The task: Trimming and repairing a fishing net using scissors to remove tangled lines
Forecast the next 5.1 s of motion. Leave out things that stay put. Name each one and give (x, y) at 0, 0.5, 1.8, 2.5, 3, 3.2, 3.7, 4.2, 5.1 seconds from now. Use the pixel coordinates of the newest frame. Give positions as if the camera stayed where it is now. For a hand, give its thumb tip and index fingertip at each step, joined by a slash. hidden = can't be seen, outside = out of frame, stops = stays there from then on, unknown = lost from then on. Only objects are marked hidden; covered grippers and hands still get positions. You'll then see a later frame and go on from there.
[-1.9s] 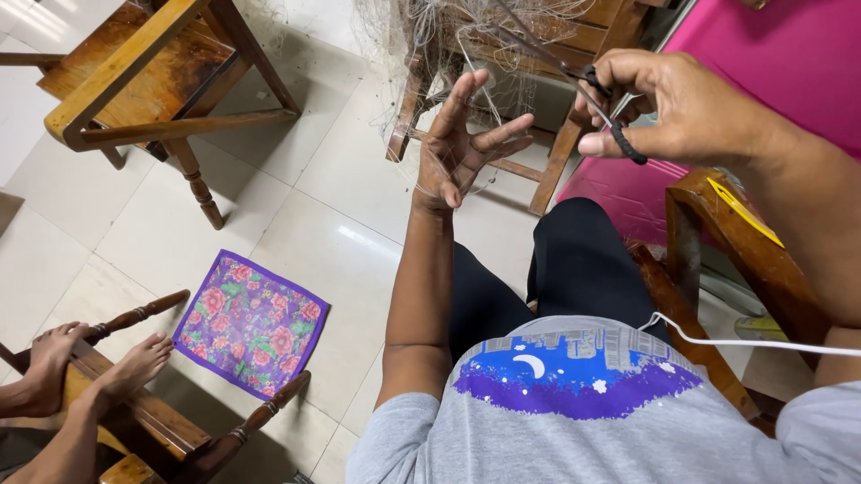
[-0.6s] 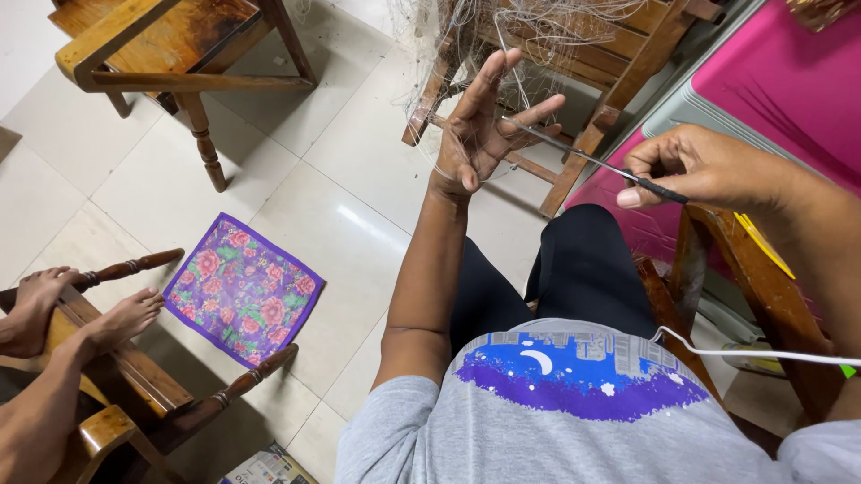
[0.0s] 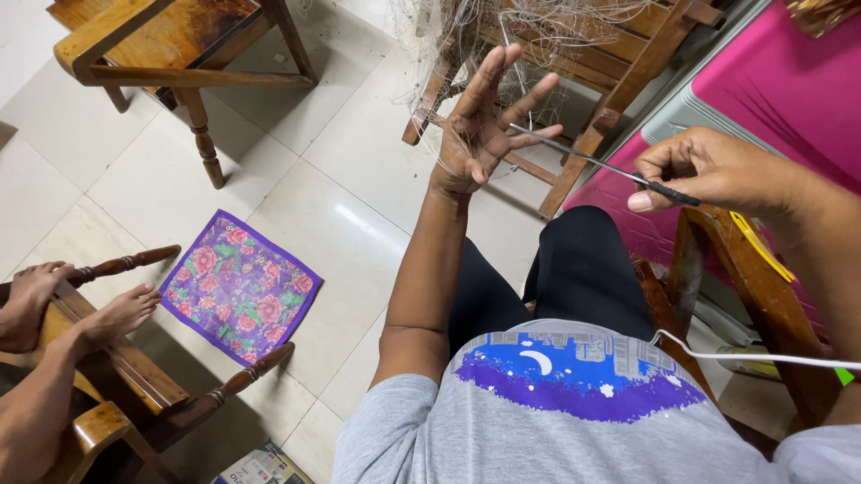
black-handled metal scissors: (605, 165) (592, 167) (582, 162) (628, 141) (617, 140) (610, 143) (597, 153) (589, 158) (587, 152)
tangled translucent fishing net: (482, 38) (488, 35) (495, 38) (493, 34) (501, 28) (494, 32) (481, 35) (498, 22) (495, 24)
left hand: (481, 183)/(498, 54) (477, 177)/(501, 54) (476, 179)/(510, 56) (450, 164)/(474, 48) (432, 160)/(452, 61) (431, 160)/(446, 62) (433, 153)/(453, 52) (435, 156)/(454, 56) (427, 156)/(442, 60)
right hand: (630, 209)/(680, 196) (615, 210)/(670, 188) (608, 202)/(662, 188) (660, 195)/(713, 175) (650, 195)/(695, 177) (646, 194)/(692, 177) (640, 199)/(678, 183) (619, 202)/(670, 181) (630, 190)/(669, 179)

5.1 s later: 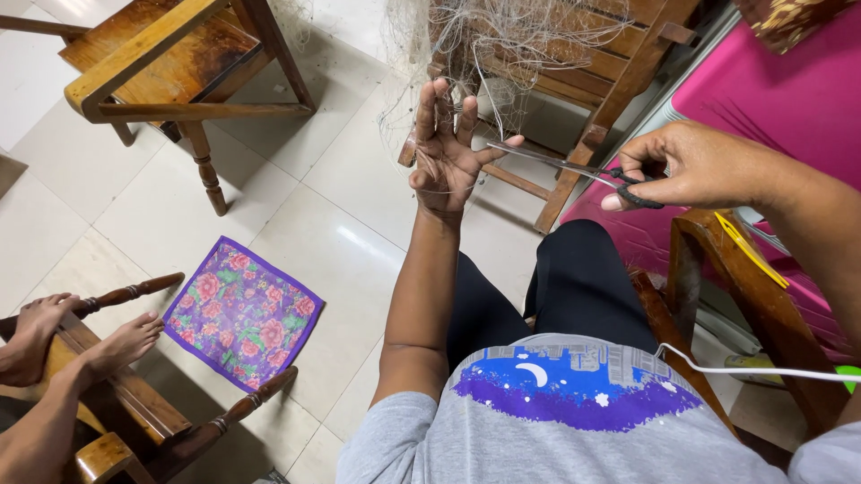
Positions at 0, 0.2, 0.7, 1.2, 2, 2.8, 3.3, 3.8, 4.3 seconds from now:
black-handled metal scissors: (573, 167) (572, 164) (566, 162) (565, 160) (562, 163) (542, 199) (537, 192) (533, 189) (631, 195)
left hand: (419, 176)/(431, 86) (422, 175)/(439, 82) (421, 175)/(447, 80) (419, 175)/(448, 79) (417, 177)/(442, 80) (406, 184)/(418, 120) (406, 187)/(420, 136) (408, 189)/(420, 134) (402, 183)/(439, 74)
right hand: (617, 202)/(654, 189) (607, 205)/(650, 187) (598, 198)/(644, 183) (600, 194)/(645, 181) (598, 197)/(639, 188) (556, 244)/(557, 264) (544, 230)/(555, 257) (544, 232)/(565, 252) (634, 241)/(660, 236)

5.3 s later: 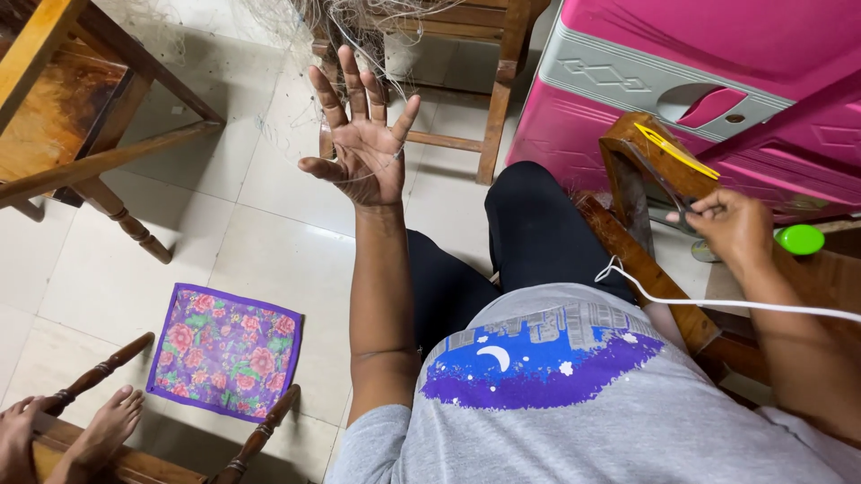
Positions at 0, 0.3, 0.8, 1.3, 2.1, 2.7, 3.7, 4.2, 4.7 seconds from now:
black-handled metal scissors: (669, 191) (699, 251) (685, 307) hidden hidden hidden hidden hidden hidden
tangled translucent fishing net: (352, 27) (343, 18) (324, 12) (324, 19) (324, 21) (331, 14) outside outside outside
left hand: (301, 163)/(315, 68) (303, 163)/(317, 69) (287, 160)/(292, 67) (285, 148)/(300, 73) (282, 157)/(298, 69) (306, 155)/(323, 67) (376, 80)/(358, 55) (446, 91)/(442, 89) (424, 97)/(421, 95)
right hand: (686, 216)/(694, 209) (695, 270)/(698, 275) (699, 351)/(704, 362) (682, 323)/(690, 340) (643, 283)/(649, 278) (480, 209)/(436, 182) (478, 74)/(478, 76) (489, 68)/(487, 67) (509, 48)/(502, 47)

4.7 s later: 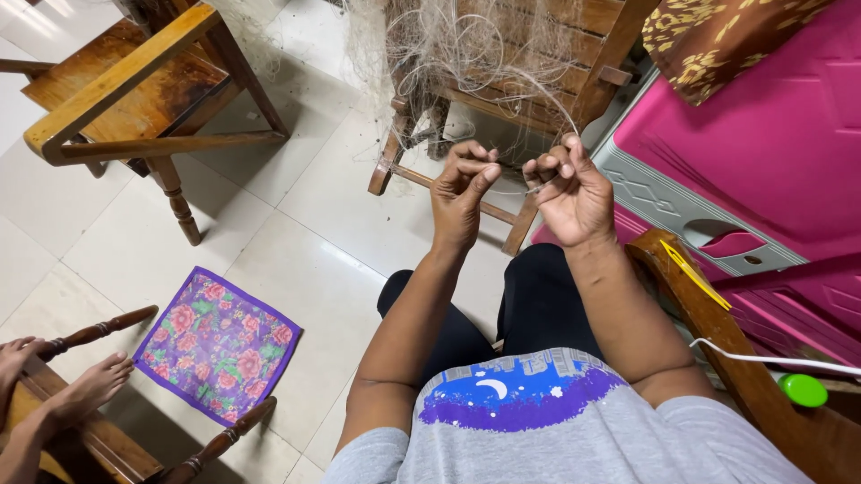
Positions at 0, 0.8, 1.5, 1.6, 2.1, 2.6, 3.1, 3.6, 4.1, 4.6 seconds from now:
tangled translucent fishing net: (464, 60) (467, 63) (471, 62) (473, 60) (470, 60) (471, 59) (480, 66) (478, 63) stops
left hand: (496, 166)/(494, 164) (501, 176)/(497, 175) (526, 157)/(518, 146) (513, 150)/(509, 145) (479, 138)/(483, 139) (481, 128)/(483, 126) (430, 137)/(408, 126) (542, 131)/(558, 121) (557, 160)/(552, 153) (529, 147)/(531, 148)
right hand: (576, 146)/(571, 143) (570, 155)/(566, 150) (601, 142)/(591, 147) (599, 144)/(592, 148) (596, 140)/(590, 142) (623, 135)/(617, 136) (634, 138)/(629, 141) (626, 141)/(620, 143) (624, 141)/(619, 143) (632, 139)/(627, 141)

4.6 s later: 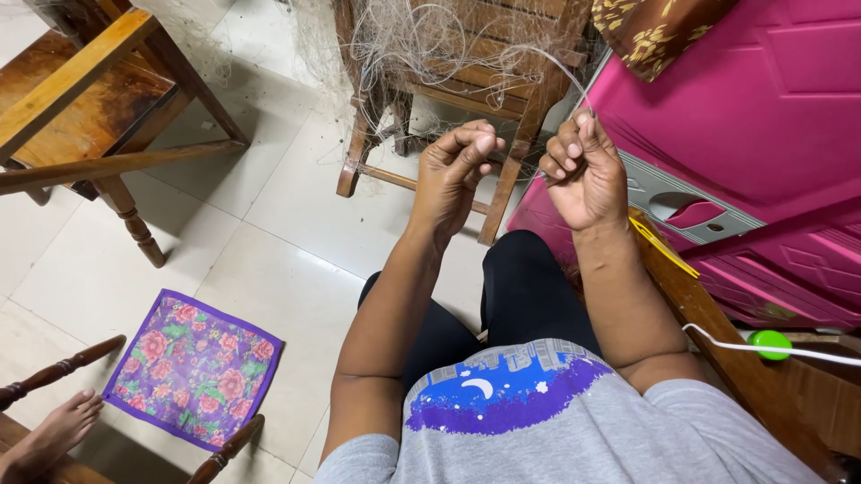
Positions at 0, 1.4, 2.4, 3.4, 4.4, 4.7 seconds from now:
tangled translucent fishing net: (433, 51) (430, 47) (407, 45) (408, 54) stops
left hand: (488, 138)/(490, 139) (478, 119)/(484, 117) (500, 122)/(503, 124) (589, 131)/(603, 114) (544, 73)/(539, 44) (511, 68)/(478, 27)
right hand: (588, 122)/(584, 125) (584, 120)/(579, 122) (575, 95)/(609, 45) (592, 16)/outside (575, 31)/(596, 42) (573, 33)/(593, 44)

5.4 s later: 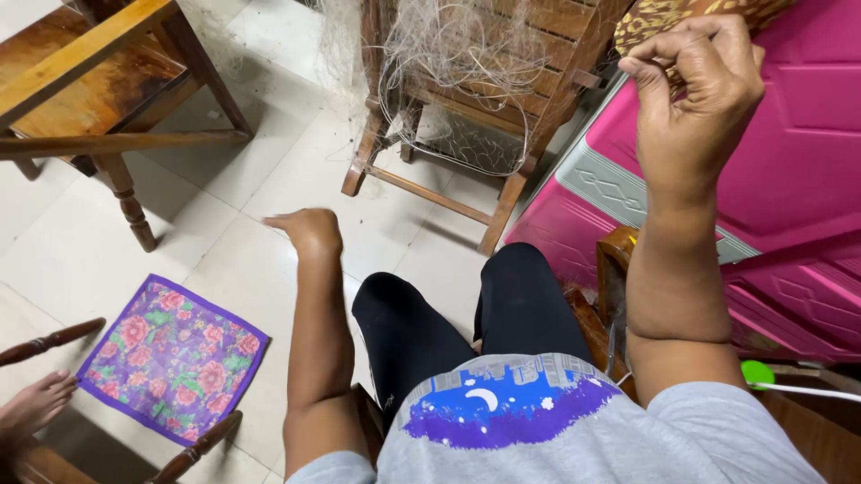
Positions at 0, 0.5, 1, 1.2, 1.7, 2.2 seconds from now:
tangled translucent fishing net: (441, 60) (453, 44) (450, 40) stops
left hand: (360, 211)/(336, 177) (508, 116)/(495, 51) (574, 49)/(568, 21) (581, 62)/(567, 16) (529, 52)/(567, 15) (524, 62)/(578, 25)
right hand: (619, 42)/(643, 51) (609, 53)/(633, 59) (600, 54)/(616, 63) (597, 54)/(613, 65) (598, 53)/(612, 65) (587, 52)/(608, 59)

